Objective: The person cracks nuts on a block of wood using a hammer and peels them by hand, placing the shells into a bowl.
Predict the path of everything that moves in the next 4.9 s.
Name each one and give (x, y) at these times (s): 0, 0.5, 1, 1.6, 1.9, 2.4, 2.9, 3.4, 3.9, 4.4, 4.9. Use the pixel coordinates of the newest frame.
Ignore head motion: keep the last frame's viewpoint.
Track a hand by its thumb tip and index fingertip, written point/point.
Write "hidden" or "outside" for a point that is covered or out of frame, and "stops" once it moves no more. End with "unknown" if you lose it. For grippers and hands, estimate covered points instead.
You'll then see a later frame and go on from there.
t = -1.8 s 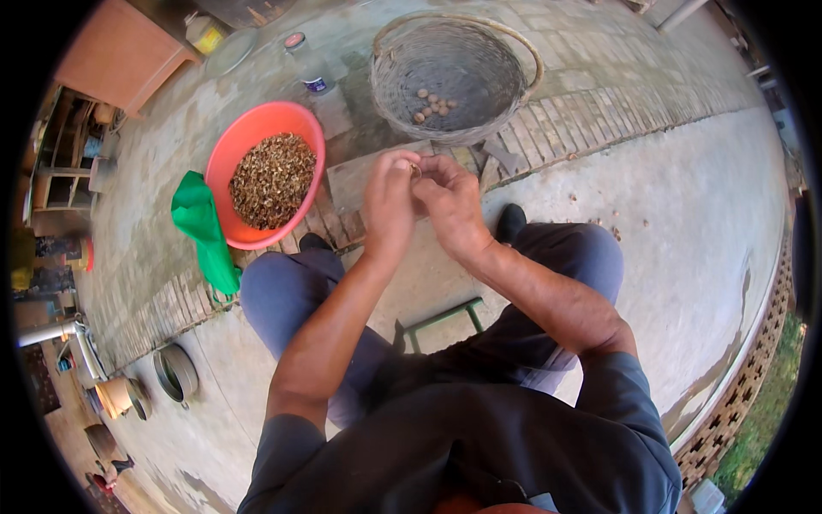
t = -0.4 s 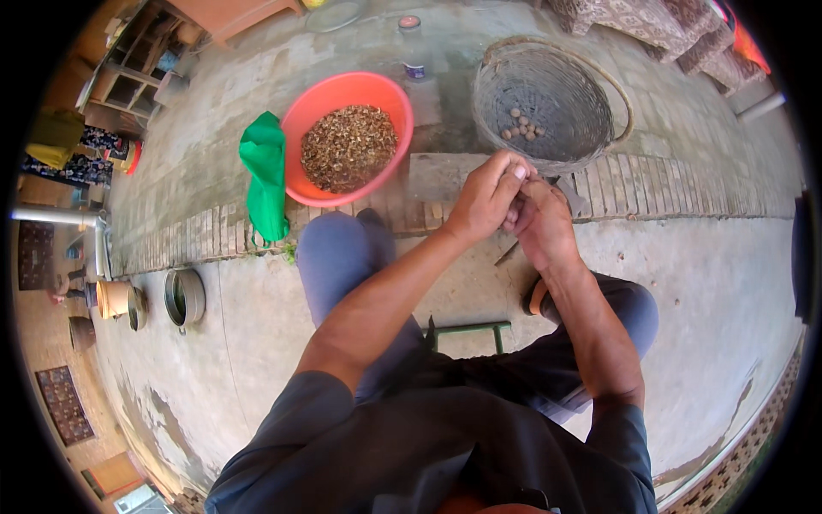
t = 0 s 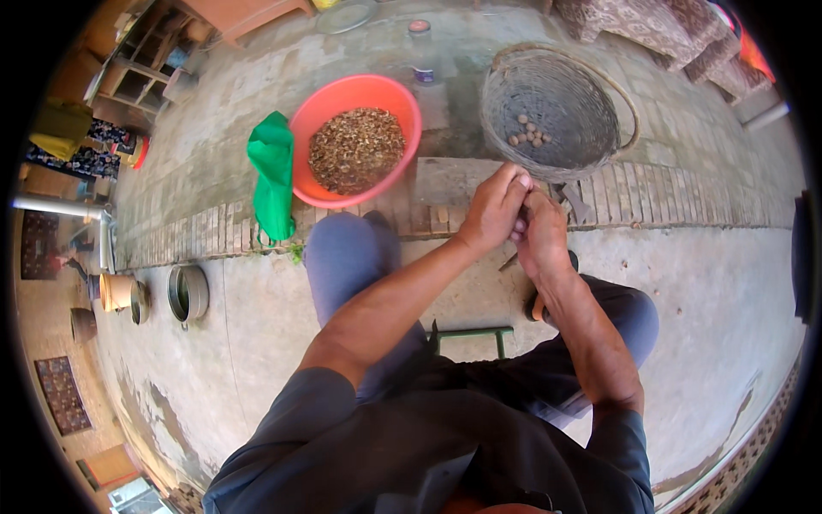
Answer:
left hand: (524, 176)/(529, 187) (500, 156)/(515, 174) (496, 159)/(516, 176) (499, 160)/(519, 177) (501, 162)/(518, 178) (505, 166)/(514, 183) (507, 169)/(513, 186) (507, 171)/(512, 187) (503, 169)/(508, 187) (500, 161)/(514, 177) (501, 162)/(514, 180)

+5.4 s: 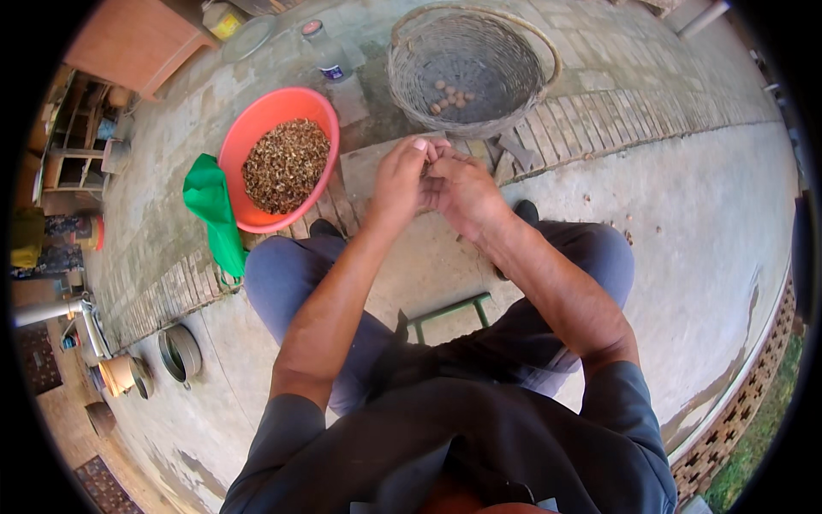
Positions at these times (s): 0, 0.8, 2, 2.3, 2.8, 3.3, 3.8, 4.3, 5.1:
cracked walnut: (425, 167) (427, 172) (405, 162) (403, 160) (405, 159) (406, 161) (409, 166) (411, 168) (429, 164)
left hand: (418, 140)/(433, 154) (418, 146)/(434, 158) (388, 135)/(409, 147) (388, 135)/(408, 148) (391, 135)/(408, 146) (396, 138)/(411, 148) (400, 140)/(414, 146) (403, 140)/(415, 146) (419, 148)/(424, 144)
right hand: (433, 164)/(419, 155) (425, 161)/(419, 159) (424, 174)/(411, 170) (423, 178)/(410, 172) (426, 179)/(417, 170) (419, 182)/(419, 164) (422, 175)/(419, 166) (431, 169)/(424, 161) (442, 157)/(436, 153)

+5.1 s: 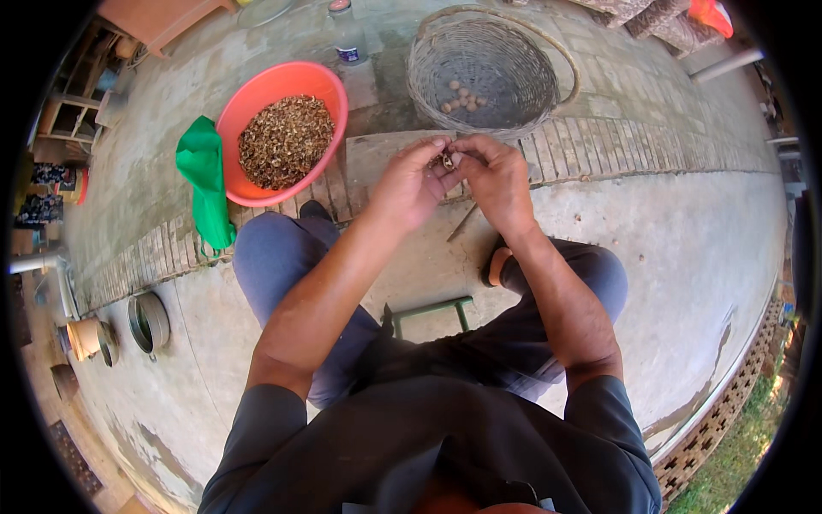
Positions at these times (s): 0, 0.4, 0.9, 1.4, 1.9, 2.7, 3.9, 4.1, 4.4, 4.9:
right hand: (460, 156)/(454, 151) (466, 155)/(460, 151) (468, 152)/(463, 154) (544, 166)/(539, 172) (539, 172)/(541, 163) (465, 171)/(464, 158) (496, 144)/(486, 144) (474, 160)/(471, 153) (466, 172)/(466, 159) (475, 169)/(469, 156)

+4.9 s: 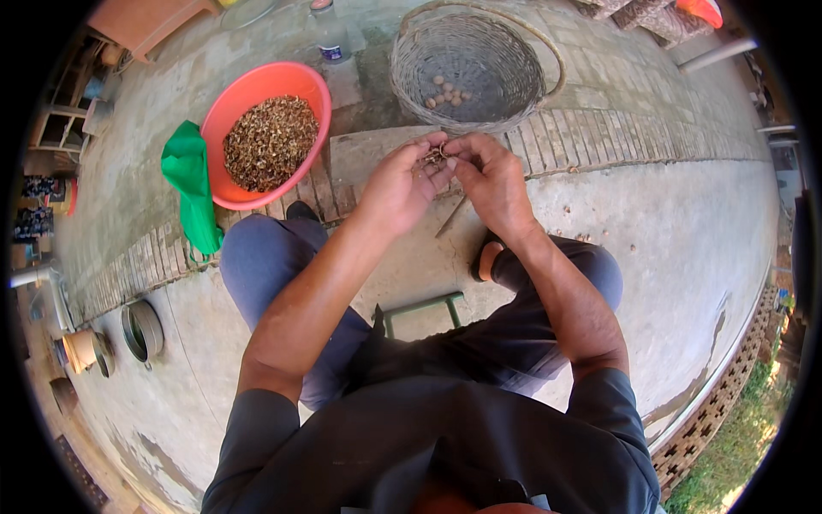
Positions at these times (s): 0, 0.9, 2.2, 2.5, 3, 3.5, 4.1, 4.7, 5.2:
cracked walnut: (435, 157) (430, 153) (407, 150) (390, 145) (401, 145) (413, 149) (415, 147) (419, 153) (417, 154)
left hand: (425, 143)/(442, 137) (420, 137)/(440, 131) (371, 129)/(407, 128) (370, 130)/(395, 125) (391, 137)/(411, 127) (402, 139)/(421, 132) (400, 133)/(421, 133) (403, 133)/(428, 140) (403, 132)/(427, 139)
right hand: (460, 164)/(453, 151) (448, 168)/(445, 159) (415, 90)/(404, 93) (324, 57)/(327, 55) (430, 145)/(411, 127) (451, 146)/(444, 139) (438, 152)/(434, 151) (427, 160)/(422, 160) (429, 158)/(420, 157)

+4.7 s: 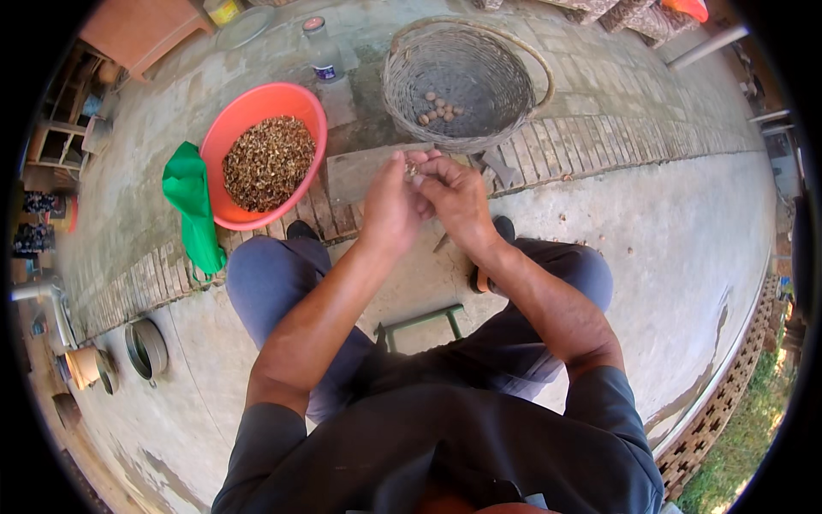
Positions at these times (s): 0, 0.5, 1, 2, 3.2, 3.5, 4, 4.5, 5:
left hand: (396, 154)/(421, 159) (396, 152)/(419, 158) (409, 153)/(435, 155) (408, 151)/(434, 161) (403, 152)/(421, 160) (395, 149)/(411, 161) (391, 152)/(411, 162) (413, 162)/(426, 156) (411, 161)/(427, 156)
right hand: (421, 178)/(415, 178) (422, 177)/(413, 176) (434, 165)/(417, 168) (431, 168)/(416, 165) (433, 165)/(420, 163) (430, 168)/(414, 165) (430, 168)/(414, 170) (439, 166)/(427, 163) (436, 168)/(423, 164)

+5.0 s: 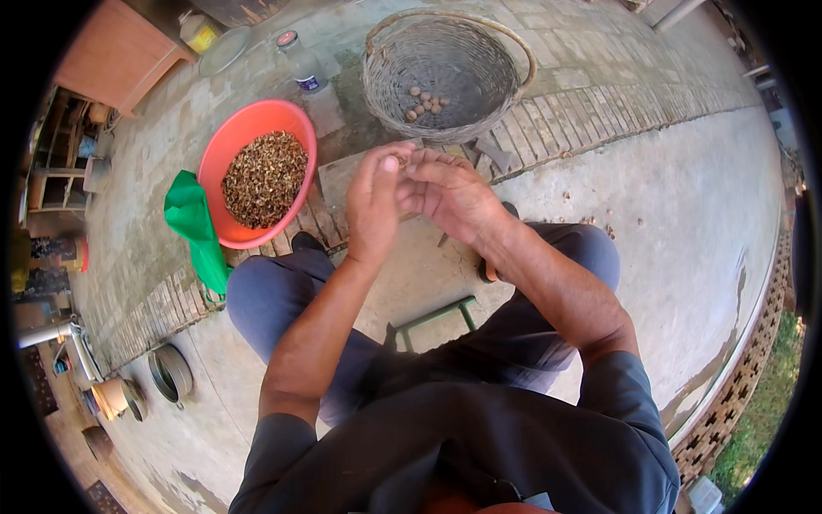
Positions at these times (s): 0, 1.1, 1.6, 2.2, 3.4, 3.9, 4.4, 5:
left hand: (390, 161)/(406, 153) (376, 150)/(402, 158) (388, 150)/(417, 153) (389, 151)/(422, 161) (391, 154)/(417, 154) (389, 153)/(414, 155) (390, 154)/(416, 159) (398, 156)/(420, 160)
right hand: (415, 164)/(402, 162) (404, 173)/(399, 175) (417, 163)/(407, 150) (429, 163)/(416, 155) (428, 160)/(419, 155) (425, 166)/(418, 157) (421, 168)/(418, 160) (423, 165)/(416, 165)

